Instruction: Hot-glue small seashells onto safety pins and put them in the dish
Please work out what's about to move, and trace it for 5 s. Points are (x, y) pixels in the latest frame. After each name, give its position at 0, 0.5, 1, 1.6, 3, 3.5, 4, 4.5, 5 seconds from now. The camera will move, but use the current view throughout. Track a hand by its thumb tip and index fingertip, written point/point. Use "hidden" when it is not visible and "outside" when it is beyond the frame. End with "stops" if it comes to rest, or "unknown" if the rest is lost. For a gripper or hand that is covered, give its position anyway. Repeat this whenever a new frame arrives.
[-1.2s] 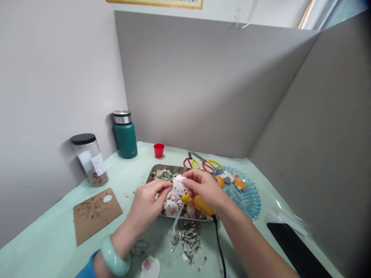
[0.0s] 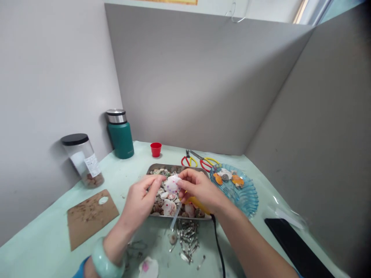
left hand: (162, 180)/(165, 181) (168, 183)/(174, 187) (171, 187)/(173, 186) (170, 185)/(175, 187) (171, 187)/(176, 180) (174, 187)/(178, 180) (168, 184)/(172, 183) (169, 185)/(171, 186) (171, 186)/(168, 179)

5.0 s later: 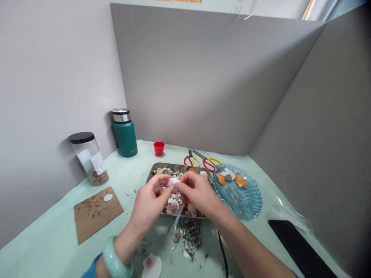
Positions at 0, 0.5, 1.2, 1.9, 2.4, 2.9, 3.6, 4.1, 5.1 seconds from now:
pink-spotted scallop shell: (174, 182) (176, 190) (175, 191) (172, 185) (163, 180) (156, 179) (150, 174) hidden hidden
left hand: (174, 185)/(171, 178) (171, 190)/(177, 181) (169, 191)/(173, 188) (172, 185)/(173, 186) (163, 178)/(162, 180) (155, 176)/(156, 175) (150, 172)/(150, 171) unknown
right hand: (176, 183)/(180, 187) (177, 187)/(179, 191) (176, 189)/(179, 192) (174, 187)/(176, 189) (178, 190)/(178, 194) (171, 193)/(168, 192) (168, 184)/(168, 181) (162, 193)/(160, 192) (175, 184)/(171, 184)

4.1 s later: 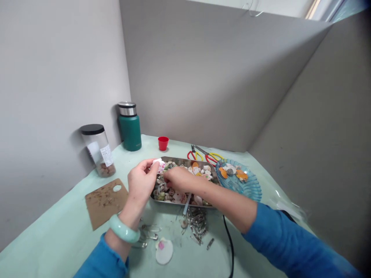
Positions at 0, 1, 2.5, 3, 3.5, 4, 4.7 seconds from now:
right hand: (170, 184)/(167, 184) (185, 175)/(181, 175) (184, 171)/(180, 172) (185, 173)/(180, 173) (185, 173)/(181, 170) (183, 175)/(179, 175) (181, 180)/(180, 187)

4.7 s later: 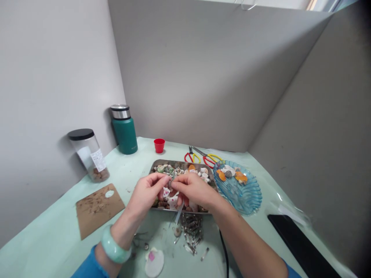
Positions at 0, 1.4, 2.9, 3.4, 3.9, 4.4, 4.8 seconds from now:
silver safety pin: hidden (191, 163) hidden hidden (179, 178) stops
left hand: (170, 177)/(171, 182) (182, 258)/(183, 270) (156, 191)/(158, 192) (153, 185)/(156, 190) (156, 187)/(159, 187) (174, 182)/(176, 189) (174, 178)/(173, 182)
right hand: (172, 185)/(171, 193) (193, 171)/(192, 170) (186, 191)/(181, 194) (184, 179)/(184, 181) (185, 180)/(186, 183) (179, 182)/(174, 177) (179, 181)/(176, 177)

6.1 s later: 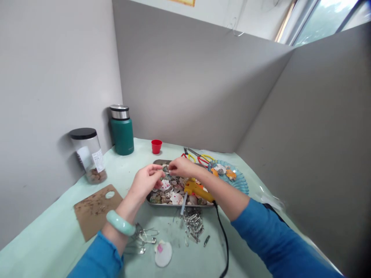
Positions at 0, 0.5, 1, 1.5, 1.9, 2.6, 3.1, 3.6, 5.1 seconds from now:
yellow hot glue gun: (196, 190) (196, 190) (196, 190) (196, 190) (196, 190) (196, 190) (196, 190) (196, 188) (194, 181)
tiny white seashell: (169, 168) (179, 177) (177, 177) (177, 177) (180, 179) (180, 179) (173, 173) (176, 174) hidden
left hand: (165, 171)/(164, 170) (178, 180)/(180, 177) (177, 174)/(178, 175) (178, 175)/(180, 174) (180, 178)/(182, 172) (182, 178)/(184, 171) (175, 174)/(176, 168) (177, 174)/(175, 172) (179, 188)/(181, 187)
right hand: (172, 175)/(170, 175) (181, 179)/(178, 177) (180, 176)/(179, 179) (183, 175)/(182, 178) (187, 172)/(183, 175) (188, 171)/(186, 173) (203, 160)/(201, 167) (203, 197)/(209, 193) (196, 201)/(196, 196)

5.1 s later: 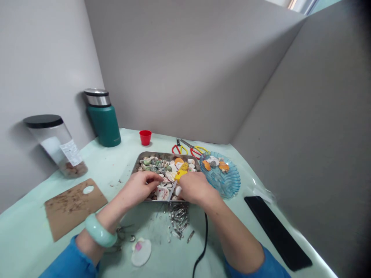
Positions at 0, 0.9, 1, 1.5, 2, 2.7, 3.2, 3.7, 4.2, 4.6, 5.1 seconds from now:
white scallop shell: hidden (162, 188) (162, 187) (167, 175) (159, 168) (160, 171) (163, 167) (162, 166) (157, 170) (156, 173) (161, 170)
left hand: (161, 183)/(165, 182) (158, 191)/(158, 186) (159, 187)/(159, 184) (164, 173)/(167, 171) (161, 171)/(158, 170) (162, 173)/(164, 172) (161, 174)/(160, 159) (163, 173)/(161, 157) (160, 169)/(154, 164) (155, 164)/(158, 168) (161, 171)/(163, 174)
right hand: (182, 195)/(183, 190) (188, 179)/(188, 184) (186, 175)/(187, 181) (174, 171)/(162, 172) (169, 167)/(166, 165) (169, 171)/(165, 170) (174, 170)/(167, 162) (169, 169)/(166, 161) (166, 173)/(160, 167) (165, 171)/(161, 175) (167, 167)/(167, 173)

